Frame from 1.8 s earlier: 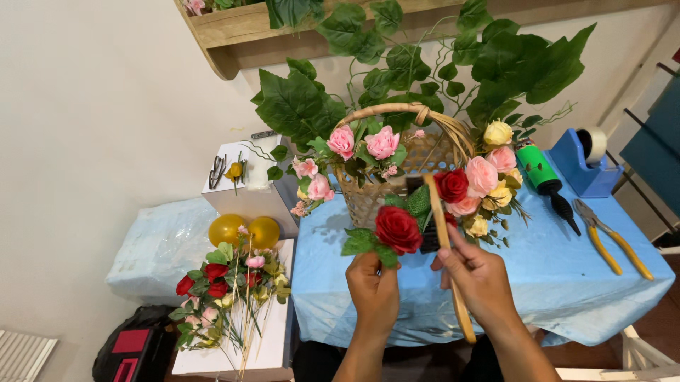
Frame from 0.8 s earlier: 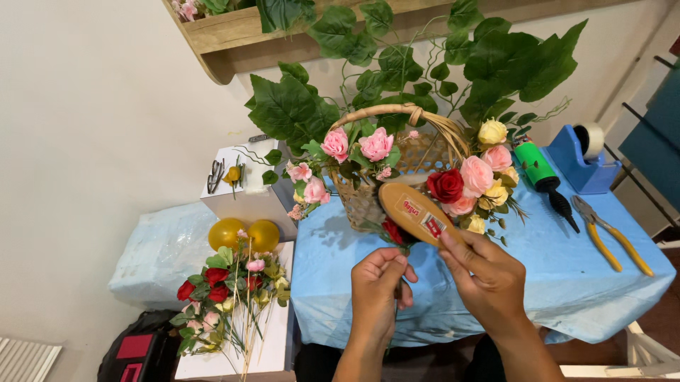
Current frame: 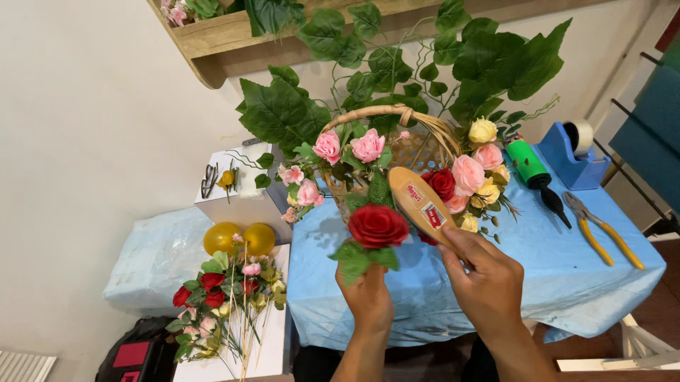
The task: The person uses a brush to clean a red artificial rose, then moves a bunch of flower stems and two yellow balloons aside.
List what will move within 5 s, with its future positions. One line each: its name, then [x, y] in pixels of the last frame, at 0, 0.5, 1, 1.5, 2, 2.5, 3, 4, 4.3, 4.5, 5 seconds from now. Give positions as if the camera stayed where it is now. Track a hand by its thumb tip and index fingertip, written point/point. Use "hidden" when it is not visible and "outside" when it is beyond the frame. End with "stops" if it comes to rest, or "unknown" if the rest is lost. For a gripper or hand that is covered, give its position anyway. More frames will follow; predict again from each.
wooden brush with black bristles: [421, 206] [442, 202] [412, 213] [428, 189] [430, 230] [459, 210] [420, 226] [438, 234] [442, 235] [446, 242] [424, 250]
red artificial rose with leaves: [377, 227] [403, 231] [399, 245] [392, 232] [386, 231] [384, 233] [391, 239] [325, 229] [319, 216] [318, 220] [315, 214]
left hand: [379, 257]/[376, 261] [385, 244]/[395, 239] [380, 247]/[389, 251] [372, 248]/[383, 253] [378, 250]/[395, 267] [377, 252]/[389, 273] [385, 257]/[390, 286] [324, 249]/[322, 246] [319, 234]/[320, 240] [313, 242]/[320, 250] [318, 229]/[319, 240]
right hand: [443, 247]/[445, 227] [471, 245]/[480, 211] [451, 244]/[447, 213] [458, 226]/[460, 198] [451, 265]/[470, 230] [473, 247]/[499, 217] [436, 258]/[455, 230] [453, 271]/[469, 242] [457, 275]/[473, 246] [460, 277]/[476, 249] [445, 281]/[452, 252]

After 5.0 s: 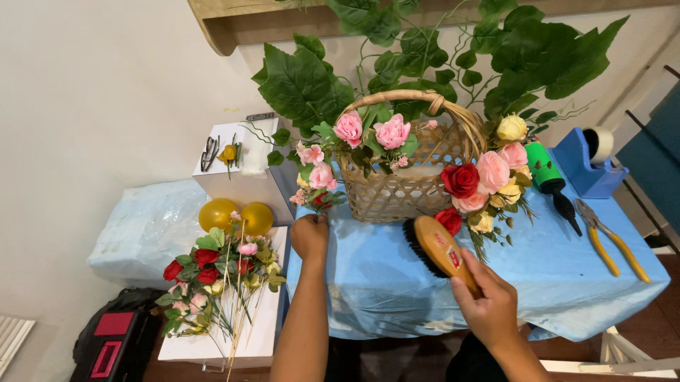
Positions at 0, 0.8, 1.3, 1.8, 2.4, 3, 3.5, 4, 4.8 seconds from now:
wooden brush with black bristles: [437, 247] [405, 250] [404, 251] [403, 251] [402, 251] [402, 250] [402, 252] [399, 251] [412, 219]
red artificial rose on a bare stem: [207, 275] [207, 275] [207, 275] [207, 275] [207, 275] [205, 275] [177, 261] [268, 229] [387, 225]
left hand: [322, 216]/[323, 226] [222, 290]/[223, 291] [215, 300]/[219, 308] [215, 301]/[222, 305] [209, 306]/[214, 298] [211, 303]/[217, 301] [191, 284]/[190, 281] [280, 268]/[282, 259] [402, 266]/[410, 252]
right hand: [456, 281]/[465, 252] [423, 276]/[427, 251] [421, 278]/[425, 252] [419, 278]/[425, 252] [420, 278]/[425, 253] [421, 277]/[425, 252] [420, 280]/[425, 255] [421, 282]/[424, 255] [434, 249]/[442, 223]

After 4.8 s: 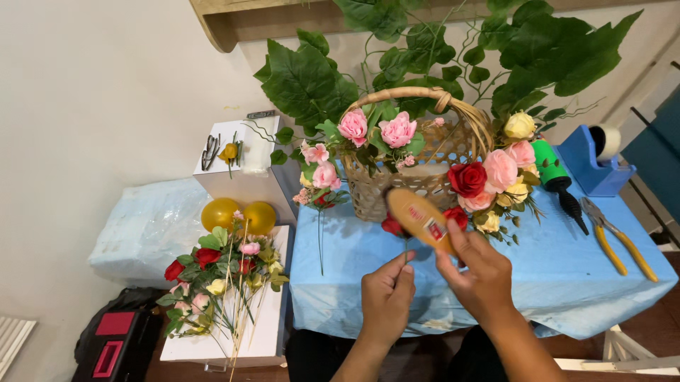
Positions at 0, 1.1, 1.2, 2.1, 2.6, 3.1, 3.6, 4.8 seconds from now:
wooden brush with black bristles: [419, 218] [435, 217] [417, 234] [391, 238] [436, 225] [447, 230] [452, 231] [438, 231]
red artificial rose on a bare stem: [394, 224] [381, 236] [385, 234] [313, 225] [285, 221] hidden hidden hidden
left hand: [409, 265]/[417, 251] [378, 262]/[391, 262] [380, 260]/[394, 260] [386, 264]/[399, 265] [292, 245]/[296, 241] [307, 218]/[313, 215] [304, 221]/[306, 225] [303, 226]/[304, 230]
right hand: [441, 247]/[450, 221] [462, 249]/[445, 244] [443, 262]/[424, 244] [424, 269]/[414, 247] [455, 267]/[456, 241] [467, 273]/[470, 247] [472, 274]/[475, 246] [457, 272]/[461, 246]

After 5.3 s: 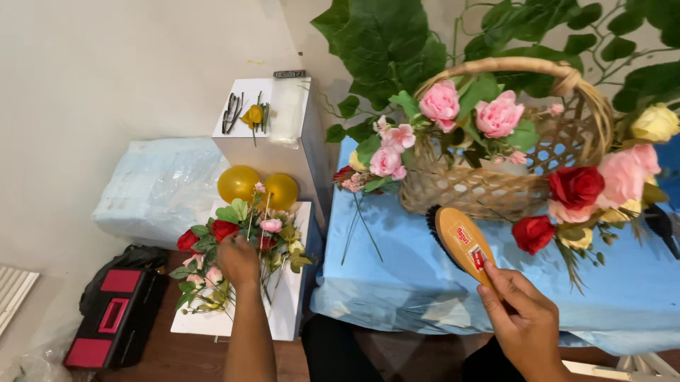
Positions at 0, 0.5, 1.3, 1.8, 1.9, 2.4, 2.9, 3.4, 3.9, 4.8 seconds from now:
wooden brush with black bristles: [463, 243] [419, 237] [421, 240] [422, 241] [425, 243] [423, 247] [425, 247] [430, 249] [410, 251] [408, 254]
leafy red artificial rose stems: [223, 229] [223, 229] [234, 220] [235, 222] [233, 222] [229, 225] [226, 224] [220, 221] [215, 226] [225, 219]
left hand: [238, 237]/[234, 235] [244, 239]/[249, 241] [237, 244]/[232, 242] [236, 242]/[236, 246] [235, 242]/[238, 248] [235, 240]/[234, 244] [234, 252]/[240, 249] [230, 251]/[232, 243] [241, 258]/[234, 251] [236, 245]/[216, 239]
right hand: [483, 289]/[489, 260] [433, 276]/[439, 252] [433, 278]/[436, 254] [434, 278]/[438, 256] [436, 279]/[442, 258] [437, 283]/[441, 261] [441, 283]/[445, 263] [445, 286]/[449, 266] [431, 285]/[431, 266] [426, 292]/[423, 264]

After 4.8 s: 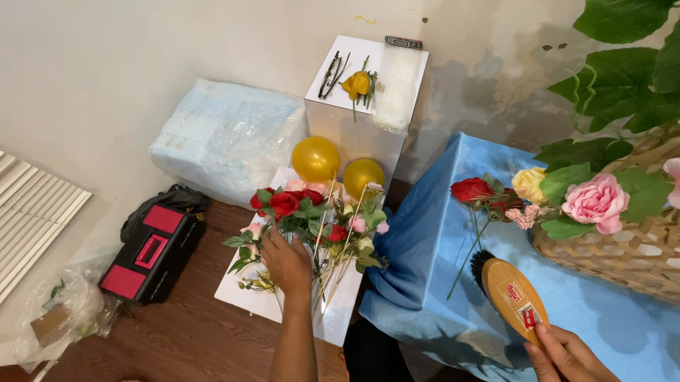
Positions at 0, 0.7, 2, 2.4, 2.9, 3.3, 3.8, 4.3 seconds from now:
wooden brush with black bristles: [513, 297] [519, 299] [526, 308] [527, 309] [536, 314] stops
yellow balloon on a stick: [316, 159] [316, 159] [330, 170] [333, 170] [333, 170] [342, 177] [344, 172] [341, 168]
left hand: [295, 236]/[274, 226] [341, 257]/[324, 246] [333, 267]/[333, 265] [336, 262]/[334, 256] [335, 262]/[333, 258] [329, 258]/[330, 244] [337, 258]/[339, 239] [347, 242]/[345, 240]
right hand: [533, 350]/[537, 317] [538, 353]/[546, 321] [542, 362]/[552, 330] [544, 365]/[553, 330] [552, 373]/[562, 337] [554, 373]/[564, 341] [555, 375]/[568, 345] [561, 373]/[568, 346]

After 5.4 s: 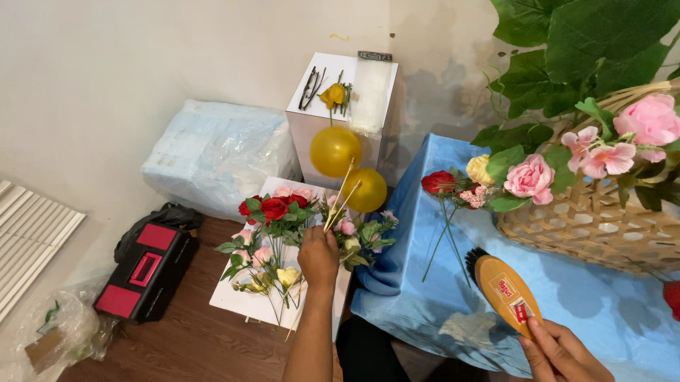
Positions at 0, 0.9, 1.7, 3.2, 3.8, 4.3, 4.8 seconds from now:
wooden brush with black bristles: [505, 292] [499, 296] [487, 296] hidden hidden [451, 262] [436, 252]
yellow balloon on a stick: [336, 152] [279, 124] [284, 155] [184, 258] [211, 286] [218, 268] hidden
yellow balloon on a stick: [363, 190] [291, 181] [256, 209] [168, 298] [202, 318] [190, 321] [159, 346]
left hand: [328, 233]/[325, 236] [266, 255]/[278, 258] [279, 279]/[291, 270] [213, 350]/[211, 344] [232, 366]/[231, 356] [214, 340]/[213, 337] [265, 260]/[261, 252]
right hand: [528, 339]/[532, 312] [524, 347]/[524, 317] [510, 346]/[512, 317] unknown

